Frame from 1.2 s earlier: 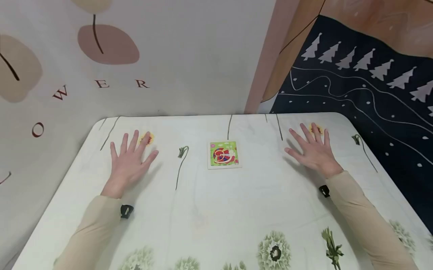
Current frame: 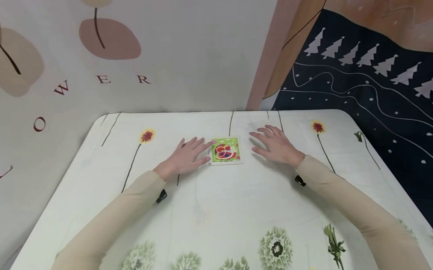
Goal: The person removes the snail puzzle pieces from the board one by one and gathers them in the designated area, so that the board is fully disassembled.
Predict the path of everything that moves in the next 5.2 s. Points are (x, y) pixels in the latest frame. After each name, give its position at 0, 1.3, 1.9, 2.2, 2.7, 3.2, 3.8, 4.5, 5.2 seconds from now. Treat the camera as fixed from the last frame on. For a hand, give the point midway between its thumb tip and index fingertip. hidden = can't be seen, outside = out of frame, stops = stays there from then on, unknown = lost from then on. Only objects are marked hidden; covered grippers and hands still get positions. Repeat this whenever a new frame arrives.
green puzzle piece with pink flower: (216, 142) (216, 142) (215, 143) (215, 143) (215, 142) (216, 141) (216, 140) (217, 140) (224, 138)
right hand: (246, 141) (215, 146) (208, 143) (208, 141) (210, 141) (211, 141) (210, 138) (211, 136) (219, 134)

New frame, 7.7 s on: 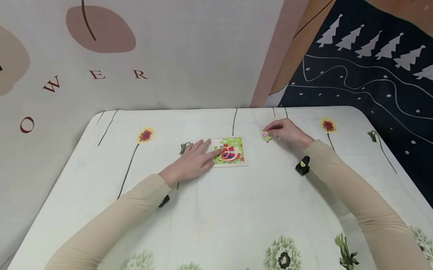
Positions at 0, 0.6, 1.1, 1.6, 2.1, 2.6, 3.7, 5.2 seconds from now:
right hand: (261, 131) (261, 131) (261, 130) (250, 135) (234, 139) (222, 139) stops

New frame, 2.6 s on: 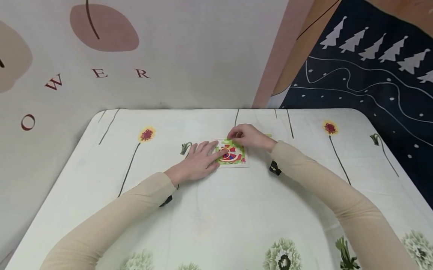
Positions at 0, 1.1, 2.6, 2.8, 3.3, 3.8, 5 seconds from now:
green and white edge puzzle piece: (229, 143) (229, 143) (229, 142) (229, 142) (228, 141) (231, 138) (264, 140)
right hand: (224, 140) (221, 142) (222, 139) (222, 139) (222, 139) (226, 135) (260, 135)

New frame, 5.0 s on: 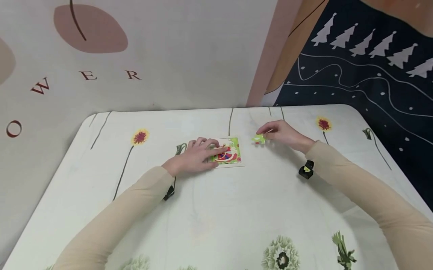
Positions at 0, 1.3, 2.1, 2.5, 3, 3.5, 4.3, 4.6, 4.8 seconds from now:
green and white edge puzzle piece: (259, 139) (273, 135) stops
right hand: (255, 134) (270, 130) (268, 131) (269, 129) (258, 131) (239, 135) (230, 139) stops

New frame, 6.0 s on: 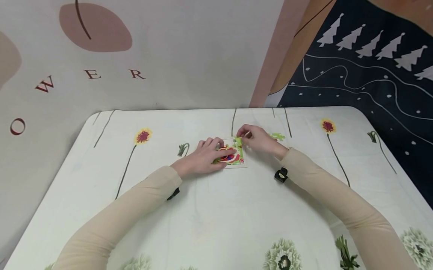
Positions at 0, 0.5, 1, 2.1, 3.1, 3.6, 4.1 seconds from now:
lime green corner puzzle piece: (237, 142) (238, 142) (245, 140) (265, 142) (285, 138) (290, 137) (290, 137)
right hand: (234, 138) (235, 138) (241, 136) (262, 138) (281, 133) (286, 131) (286, 132)

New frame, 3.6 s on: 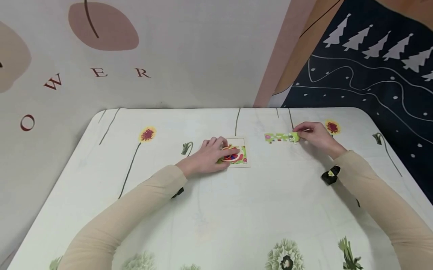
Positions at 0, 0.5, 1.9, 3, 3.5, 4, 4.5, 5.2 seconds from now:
right hand: (290, 131) (290, 132) (288, 129) (250, 142) (238, 146) (238, 147) (239, 146) (248, 143)

